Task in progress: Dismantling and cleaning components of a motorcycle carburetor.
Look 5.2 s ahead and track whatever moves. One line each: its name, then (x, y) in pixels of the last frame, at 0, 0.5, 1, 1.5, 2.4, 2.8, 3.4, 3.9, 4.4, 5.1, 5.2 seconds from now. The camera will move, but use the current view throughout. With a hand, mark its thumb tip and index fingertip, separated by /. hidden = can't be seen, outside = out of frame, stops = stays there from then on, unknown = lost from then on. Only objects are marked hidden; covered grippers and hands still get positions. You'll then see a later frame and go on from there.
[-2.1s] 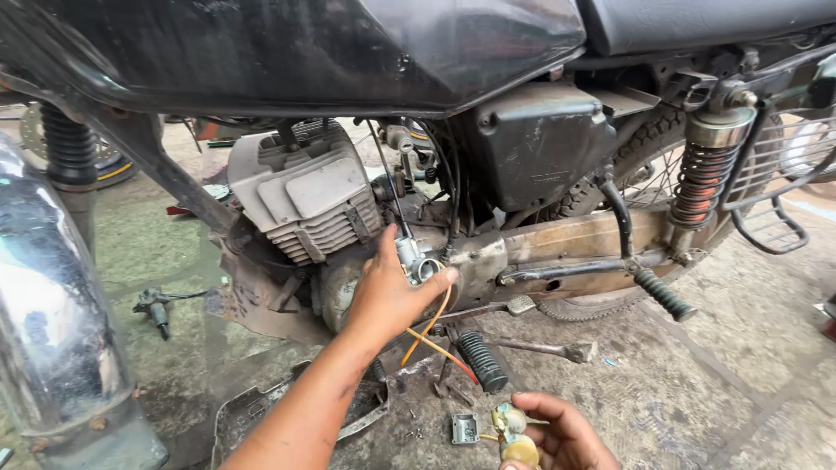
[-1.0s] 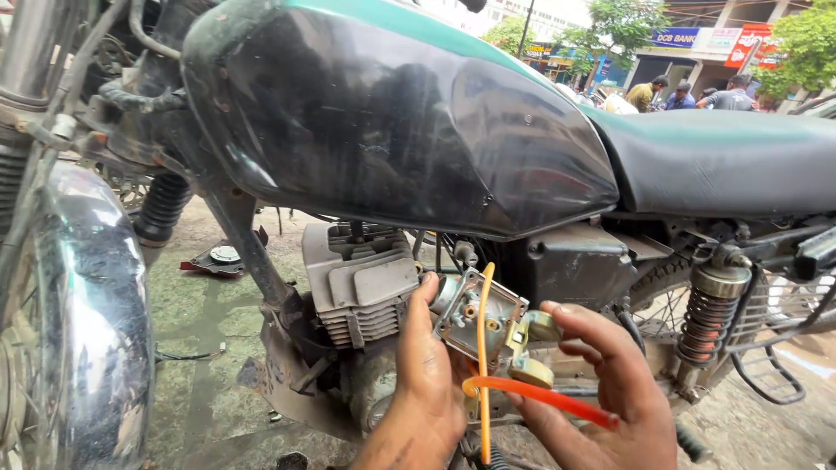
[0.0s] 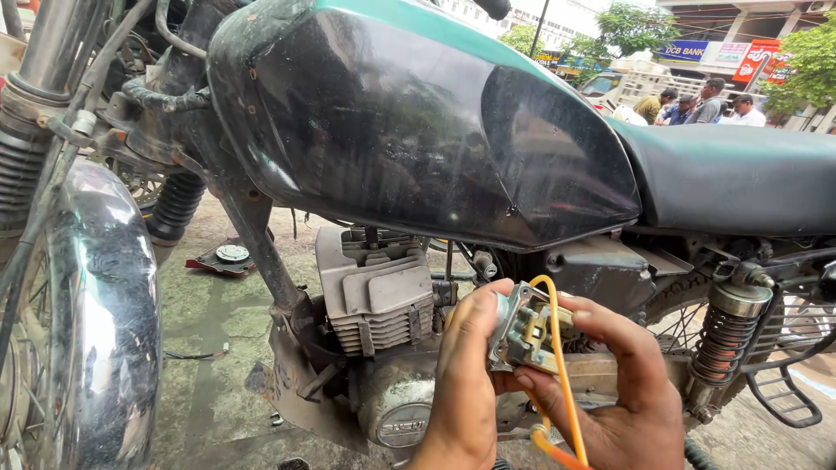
brass twin carburetor float: (539, 336) (549, 349) (545, 342) (553, 344) (593, 374) (586, 362) (584, 369) (593, 364) (571, 363) (548, 351) (550, 353)
left hand: (482, 303)/(510, 288) (525, 339)/(516, 301) (516, 340)/(508, 299) (508, 335)/(508, 292) (511, 336)/(507, 299) (536, 343)/(514, 305) (553, 359)/(515, 307) (540, 355)/(511, 307) (524, 338)/(513, 305) (505, 326)/(511, 302) (502, 321)/(509, 302)
right hand: (523, 380)/(572, 321) (523, 393)/(561, 312) (518, 395)/(565, 307) (537, 389)/(569, 315) (616, 392)/(603, 327) (629, 330)/(583, 322) (587, 390)/(589, 323) (586, 412)/(603, 319) (563, 408)/(613, 344) (545, 398)/(594, 327) (549, 404)/(600, 331)

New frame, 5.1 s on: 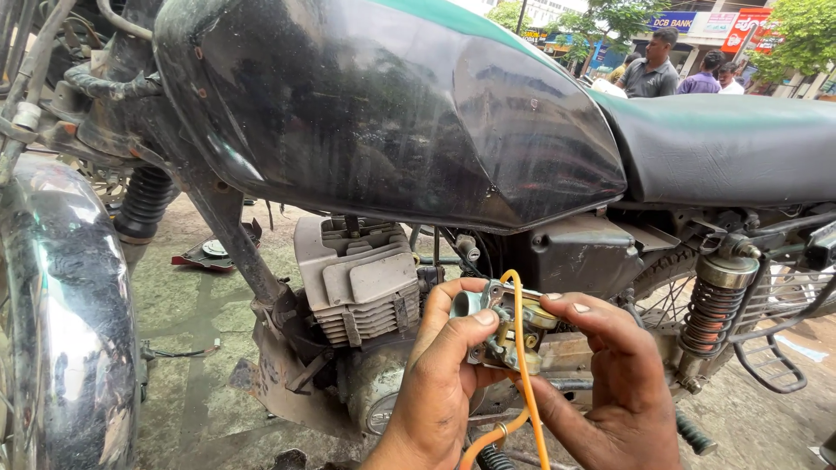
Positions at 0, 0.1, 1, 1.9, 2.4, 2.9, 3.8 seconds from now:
silver carburetor body with orange hoses: (494, 322) (493, 325) (471, 380) (483, 389) stops
brass twin carburetor float: (526, 337) (529, 338) outside outside outside outside outside
left hand: (481, 313)/(489, 288) (478, 308)/(487, 288) (500, 410)/(464, 357) outside outside outside outside
right hand: (525, 385)/(571, 310) (529, 390)/(579, 313) outside outside outside outside outside

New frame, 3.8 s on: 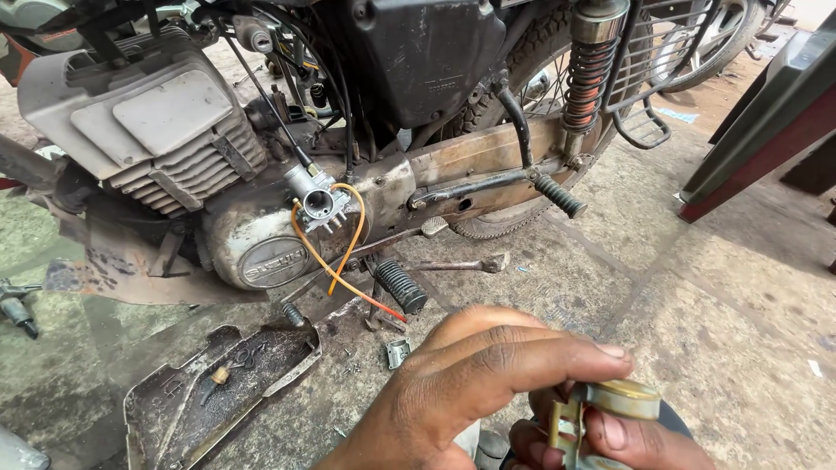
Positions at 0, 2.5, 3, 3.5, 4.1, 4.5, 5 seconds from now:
brass twin carburetor float: (604, 424) (565, 406) (570, 407) (571, 407) (525, 406) (518, 404) (509, 399)
left hand: (540, 462)/(605, 349) (550, 427)/(583, 373) (558, 437)/(585, 373) (542, 396)/(572, 368) (504, 393)/(500, 358) (488, 397)/(477, 363) (480, 399)/(468, 374)

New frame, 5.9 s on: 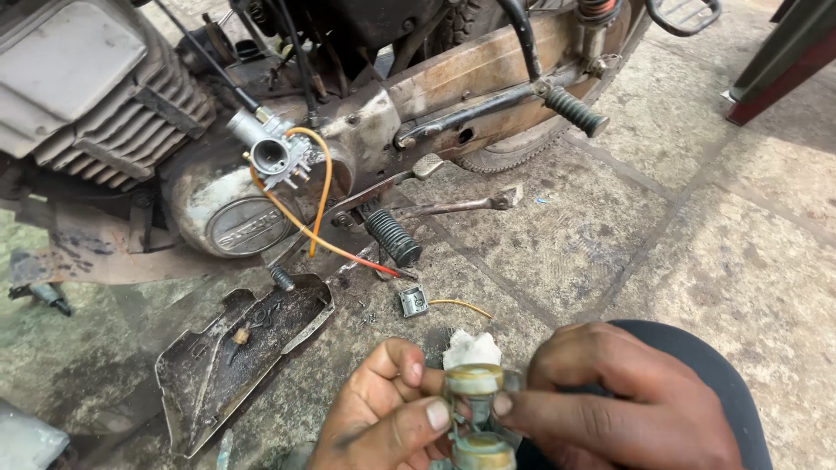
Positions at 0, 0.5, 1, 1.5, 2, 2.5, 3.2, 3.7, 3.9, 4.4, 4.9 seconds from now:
brass twin carburetor float: (477, 415) (479, 453) (488, 455) (487, 448) (474, 457) (452, 438) (507, 409) (507, 398) (513, 395) (543, 372) (526, 371)
left hand: (433, 409)/(413, 373) (424, 439)/(417, 391) (416, 459)/(421, 393) (424, 443)/(419, 387) (430, 432)/(419, 377) (430, 430)/(430, 381) (418, 441)/(461, 385) (407, 431)/(446, 384) (418, 426)/(446, 388) (414, 463)/(418, 386) (406, 469)/(394, 400)
right hand: (529, 441)/(513, 404) outside/(472, 464) outside/(504, 454) outside/(481, 449) outside/(474, 435) (452, 428)/(464, 410) (510, 420)/(514, 396) (527, 408)/(522, 387) (541, 401)/(529, 368) (594, 394)/(579, 358) (571, 387)/(564, 351)

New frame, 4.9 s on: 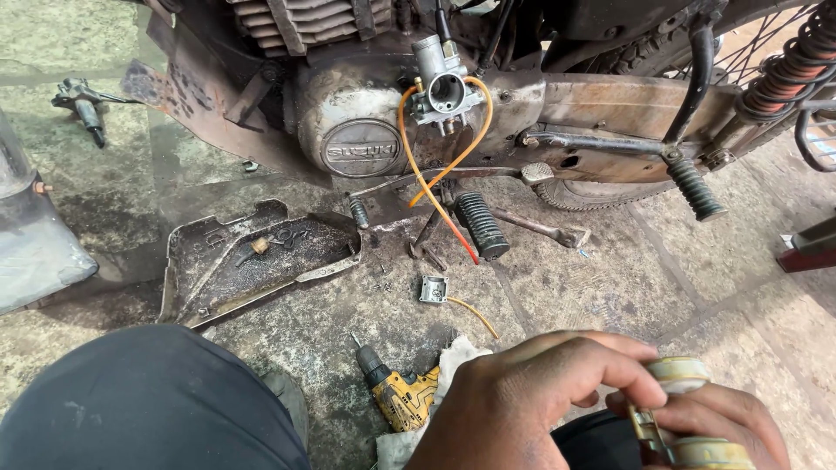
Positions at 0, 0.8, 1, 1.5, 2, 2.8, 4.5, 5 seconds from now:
silver carburetor body with orange hoses: (444, 89) (444, 89) (444, 89) (444, 89) (444, 89) (493, 74) (472, 43) (478, 15)
brass twin carburetor float: (681, 415) (674, 412) (675, 411) (656, 375) (608, 270) (789, 132) outside outside
left hand: (669, 462)/(638, 389) (651, 467)/(629, 354) (643, 465)/(629, 353) (677, 416)/(649, 333) (548, 213)/(522, 112) outside (405, 158)/(466, 154) outside
right hand: (647, 444)/(663, 410) (638, 415)/(667, 407) (650, 433)/(677, 404) (741, 393)/(731, 330) (633, 307)/(620, 225) (741, 215)/outside outside outside

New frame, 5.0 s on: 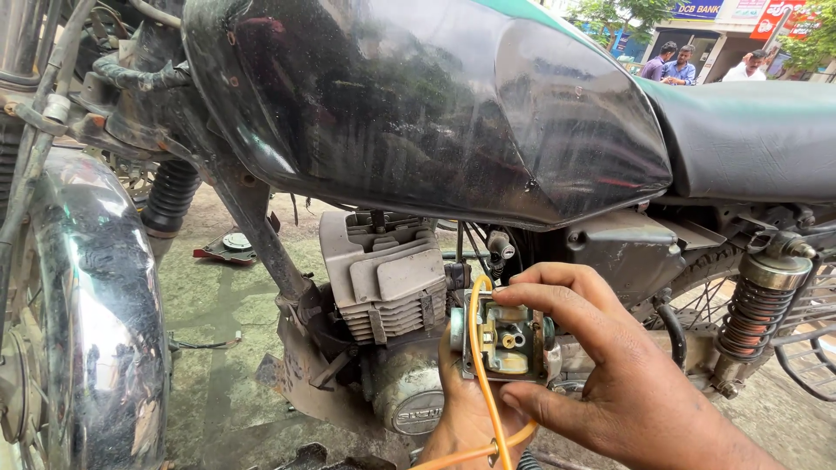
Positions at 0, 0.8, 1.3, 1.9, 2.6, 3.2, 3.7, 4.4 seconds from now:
silver carburetor body with orange hoses: (499, 336) (501, 325) (496, 335) (507, 343) (524, 345) (480, 348) (508, 344) (523, 349)
brass twin carburetor float: (507, 338) (517, 331) (516, 336) (526, 350) (540, 356) (484, 357) (526, 360) hidden
left hand: (460, 313)/(509, 306) (437, 325)/(460, 288) (504, 370)/(474, 282) (509, 363)/(487, 295) (534, 374)/(509, 299) (491, 376)/(473, 323) (517, 363)/(502, 341) (521, 355)/(517, 346)
right hand: (513, 396)/(500, 301) (518, 388)/(533, 273) (506, 389)/(534, 287) (515, 405)/(551, 316) (555, 395)/(580, 348) outside outside outside/(513, 466)

